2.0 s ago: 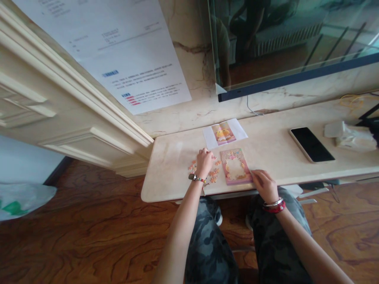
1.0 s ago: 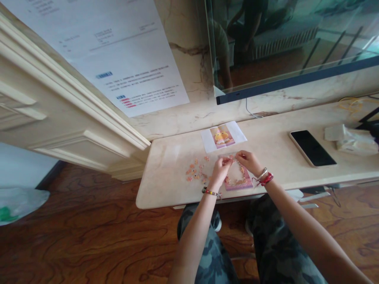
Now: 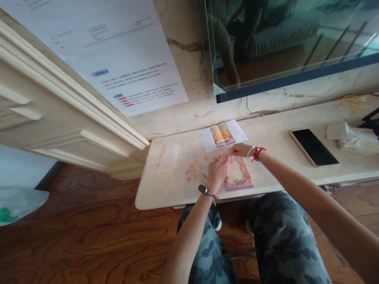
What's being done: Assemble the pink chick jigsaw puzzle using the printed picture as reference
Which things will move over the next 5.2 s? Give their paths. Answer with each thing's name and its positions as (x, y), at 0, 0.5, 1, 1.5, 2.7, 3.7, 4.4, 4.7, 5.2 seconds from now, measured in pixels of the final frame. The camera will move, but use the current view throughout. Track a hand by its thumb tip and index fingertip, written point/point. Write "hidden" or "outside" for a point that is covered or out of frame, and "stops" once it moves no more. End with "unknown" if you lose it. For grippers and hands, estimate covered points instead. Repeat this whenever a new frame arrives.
small pink-orange jigsaw piece: hidden hidden hidden hidden hidden (207, 175) (231, 162) (231, 162) (244, 164)
left hand: (227, 167)/(230, 157) (227, 166)/(231, 159) (217, 159)/(221, 152) (198, 188)/(200, 182) (197, 187)/(199, 182) (199, 187)/(199, 183) (205, 189)/(206, 185) stops
right hand: (230, 152)/(234, 156) (237, 160)/(233, 161) (247, 161)/(240, 158) (245, 186)/(240, 184) (219, 179)/(219, 177) (208, 175)/(208, 176) (235, 165)/(233, 163) (231, 165)/(230, 164) (246, 167)/(244, 164)

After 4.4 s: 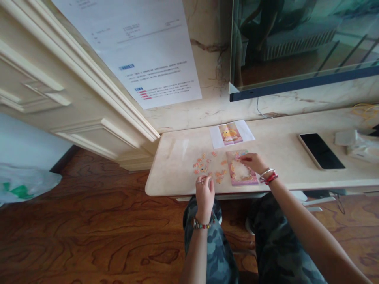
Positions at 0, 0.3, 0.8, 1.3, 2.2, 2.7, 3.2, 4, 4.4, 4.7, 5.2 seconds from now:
small pink-orange jigsaw piece: (237, 159) (237, 159) (250, 161) (241, 172) (237, 176) (241, 175) (240, 178) hidden hidden hidden hidden
left hand: (211, 181)/(213, 178) (210, 184)/(212, 180) (210, 184)/(212, 180) (219, 185)/(221, 180) (234, 191)/(238, 183) (234, 190)/(239, 181) (234, 189)/(240, 181) (224, 174)/(233, 170) (204, 180)/(206, 175) (206, 181)/(207, 176) (198, 170)/(199, 166)
right hand: (241, 162)/(239, 161) (238, 162)/(237, 161) (252, 164)/(250, 162) (244, 176)/(242, 175) (241, 177)/(238, 179) (245, 176)/(242, 177) (248, 184)/(239, 181) (258, 175)/(250, 173) (238, 175)/(233, 174) (225, 174)/(225, 172) (225, 171)/(223, 168)

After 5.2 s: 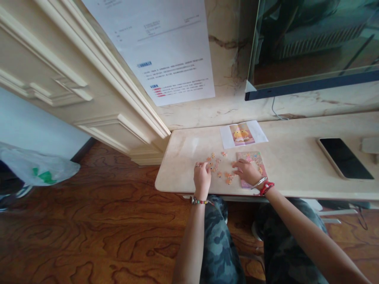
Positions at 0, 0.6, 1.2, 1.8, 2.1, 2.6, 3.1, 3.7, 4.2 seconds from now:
small orange-yellow jigsaw piece: hidden (218, 162) (255, 165) (261, 174) (260, 175) (259, 174) (257, 173) (248, 174) (249, 175)
left hand: (208, 168)/(209, 165) (210, 171)/(211, 167) (214, 170)/(214, 168) (218, 165)/(217, 165) stops
right hand: (236, 171)/(233, 169) (217, 161)/(217, 155) (255, 166)/(253, 167) (263, 176)/(261, 177) (263, 176)/(261, 178) (263, 176)/(261, 177) (258, 174)/(257, 177) (249, 175)/(248, 176) (250, 175)/(249, 176)

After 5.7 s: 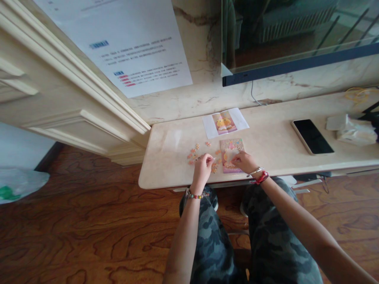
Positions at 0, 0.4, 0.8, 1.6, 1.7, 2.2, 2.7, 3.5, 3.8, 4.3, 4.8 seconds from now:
small orange-yellow jigsaw piece: (232, 162) (230, 162) (229, 163) (232, 162) (230, 161) (232, 164) (242, 157) (240, 162) (239, 163) (240, 162) hidden
left hand: (213, 160)/(213, 162) (221, 172)/(228, 169) (226, 171)/(228, 167) (223, 171)/(228, 166) (222, 171)/(225, 163) (227, 166)/(226, 159) (206, 169)/(206, 163) (220, 169)/(223, 163) (229, 171)/(235, 164) (228, 172)/(235, 165) (200, 171)/(202, 165)
right hand: (233, 162)/(233, 162) (232, 161)/(232, 162) (231, 162)/(232, 162) (237, 165)/(230, 164) (237, 163)/(230, 161) (234, 166)/(234, 168) (244, 160)/(244, 162) (240, 163)/(241, 164) (239, 163)/(239, 163) (245, 166)/(236, 166) (226, 164)/(222, 164)

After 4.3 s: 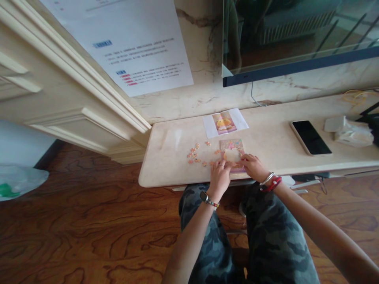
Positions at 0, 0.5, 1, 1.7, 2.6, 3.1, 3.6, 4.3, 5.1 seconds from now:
small pink jigsaw piece: hidden hidden hidden hidden (193, 144) (211, 141) (233, 144) (234, 148) (233, 149)
left hand: (227, 171)/(234, 164) (200, 170)/(201, 164) (189, 168)/(190, 163) (188, 165)/(188, 161) (186, 164)/(186, 160) (190, 164)/(190, 161) (218, 162)/(220, 161) (226, 158)/(230, 152) (227, 156)/(231, 152)
right hand: (244, 166)/(236, 165) (226, 163)/(222, 163) (216, 154)/(213, 152) (212, 146)/(213, 141) (200, 147)/(197, 144) (212, 142)/(213, 141) (233, 148)/(232, 147) (235, 150)/(235, 149) (235, 151)/(233, 153)

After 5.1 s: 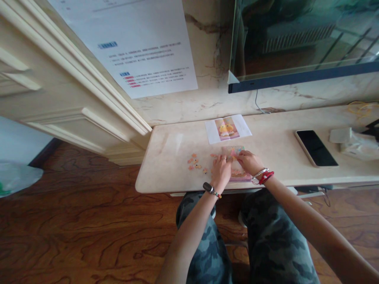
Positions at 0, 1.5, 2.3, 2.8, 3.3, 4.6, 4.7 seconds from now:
small pink-yellow jigsaw piece: hidden hidden hidden (192, 158) (231, 154) (232, 157) (234, 156)
left hand: (229, 164)/(233, 159) (196, 170)/(197, 164) (186, 171)/(185, 167) (188, 171)/(187, 167) (196, 168)/(196, 165) (210, 170)/(211, 165) (210, 170)/(211, 165)
right hand: (237, 159)/(235, 160) (236, 149)/(235, 149) (202, 159)/(201, 155) (201, 160)/(196, 159) (231, 155)/(232, 154) (234, 158)/(233, 158) (236, 157)/(234, 157)

